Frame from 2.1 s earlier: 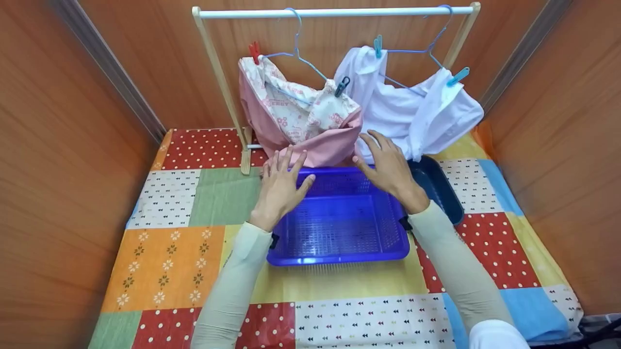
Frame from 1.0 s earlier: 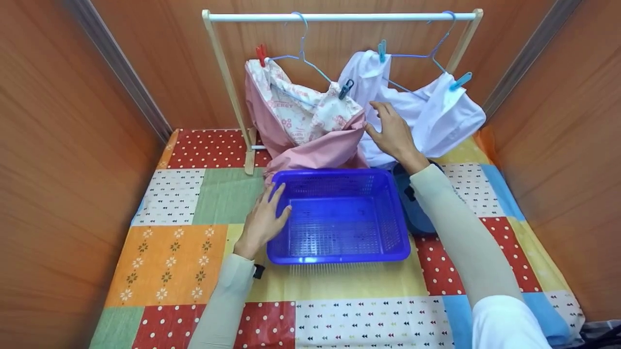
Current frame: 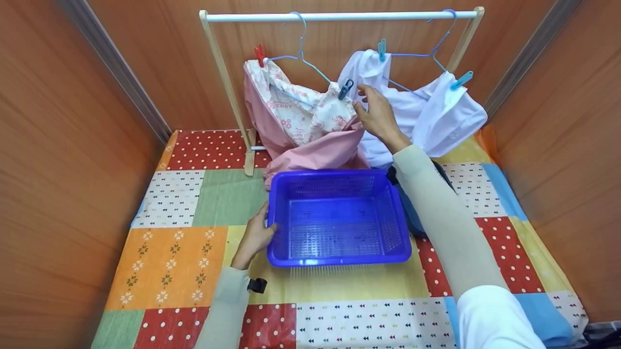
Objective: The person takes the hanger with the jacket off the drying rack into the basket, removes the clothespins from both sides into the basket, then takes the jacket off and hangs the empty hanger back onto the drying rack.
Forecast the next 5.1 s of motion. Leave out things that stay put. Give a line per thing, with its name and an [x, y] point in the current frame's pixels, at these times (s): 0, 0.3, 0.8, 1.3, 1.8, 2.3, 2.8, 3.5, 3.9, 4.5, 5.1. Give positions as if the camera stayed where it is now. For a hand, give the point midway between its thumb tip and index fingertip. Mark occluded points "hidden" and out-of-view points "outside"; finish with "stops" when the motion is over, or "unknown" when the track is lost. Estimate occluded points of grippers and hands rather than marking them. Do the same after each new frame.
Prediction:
pink jacket with floral lining: [304, 121] [304, 121] [304, 121] [303, 122] [303, 121] [307, 113] [309, 115] [316, 126] [321, 133] [323, 140] [324, 151]
light blue wire hanger: [301, 61] [301, 61] [300, 62] [300, 60] [303, 58] [309, 49] [319, 53] [335, 71] [348, 86] [342, 105] [341, 130]
dark teal clothespin: [345, 89] [345, 89] [344, 91] [346, 89] [349, 86] [360, 79] [373, 83] [388, 102] [395, 116] [395, 132] [393, 148]
red clothespin: [260, 55] [260, 55] [260, 56] [260, 56] [261, 53] [264, 40] [267, 44] [279, 65] [286, 77] [283, 100] [281, 132]
right hand: [350, 94] [345, 99] [342, 105] [342, 102] [345, 99] [354, 93] [365, 97] [380, 115] [386, 129] [389, 147] [387, 161]

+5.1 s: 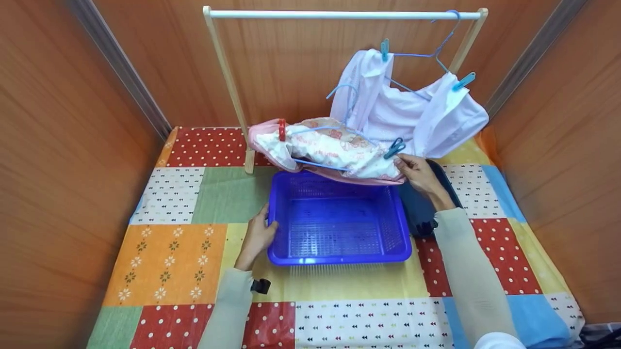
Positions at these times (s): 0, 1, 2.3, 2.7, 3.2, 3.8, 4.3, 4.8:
pink jacket with floral lining: [325, 150] [322, 162] stops
light blue wire hanger: [343, 129] [336, 160] [338, 166] stops
dark teal clothespin: [394, 148] [388, 168] [388, 173] stops
red clothespin: [282, 130] [280, 172] [282, 180] stops
left hand: [266, 211] [265, 212] [270, 181] [273, 185] stops
right hand: [388, 161] [385, 179] [385, 183] [386, 185] [385, 176] stops

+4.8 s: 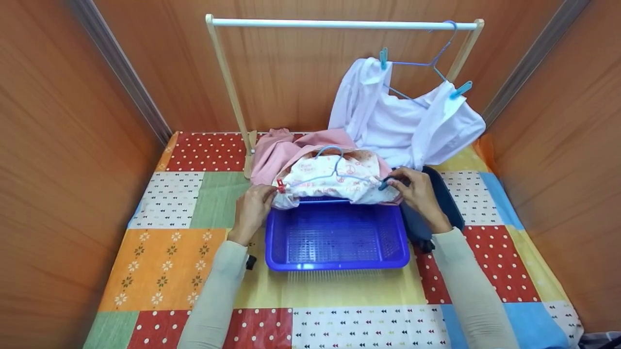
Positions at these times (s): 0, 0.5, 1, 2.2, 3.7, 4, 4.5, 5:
dark teal clothespin: [386, 182] [388, 181] [399, 171] [424, 182] [418, 207] stops
right hand: [385, 180] [387, 177] [398, 168] [417, 178] [415, 199] [415, 196] [409, 186] [396, 181]

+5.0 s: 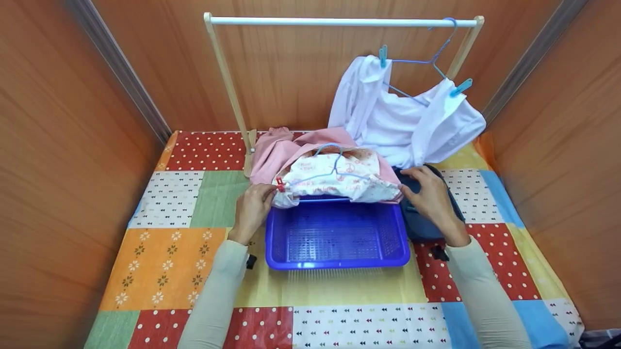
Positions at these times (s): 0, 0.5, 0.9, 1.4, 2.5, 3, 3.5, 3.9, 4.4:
right hand: [397, 179] [375, 182] [351, 186] [320, 190] [279, 182] [271, 185] [272, 188] stops

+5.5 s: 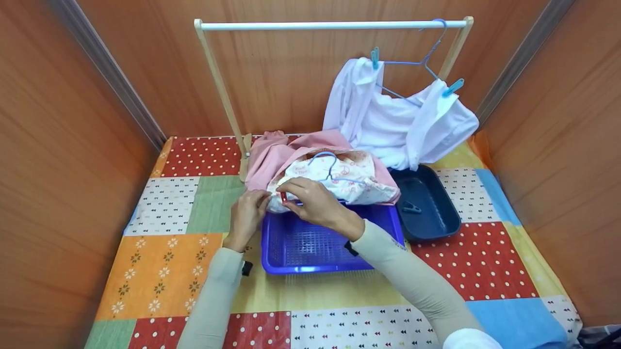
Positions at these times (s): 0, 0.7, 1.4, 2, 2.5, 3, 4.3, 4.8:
red clothespin: [283, 197] [314, 195] [360, 184] [396, 173] [415, 174] [429, 177] [416, 204] [416, 204]
right hand: [276, 198] [305, 195] [353, 183] [391, 171] [408, 173] [422, 173] [419, 185] [412, 179]

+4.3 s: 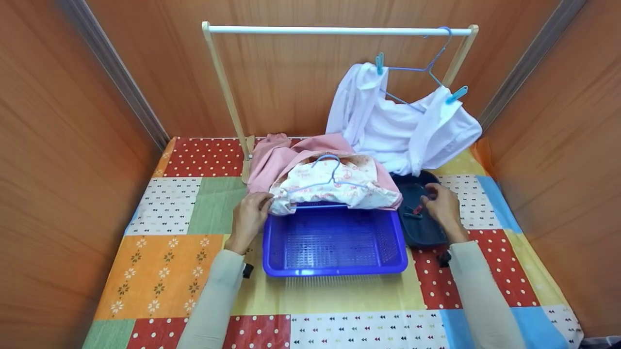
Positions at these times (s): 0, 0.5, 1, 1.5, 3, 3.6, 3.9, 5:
right hand: [421, 191] [414, 184] [398, 183] [376, 184] [363, 187] [372, 188] [377, 189] [386, 188]

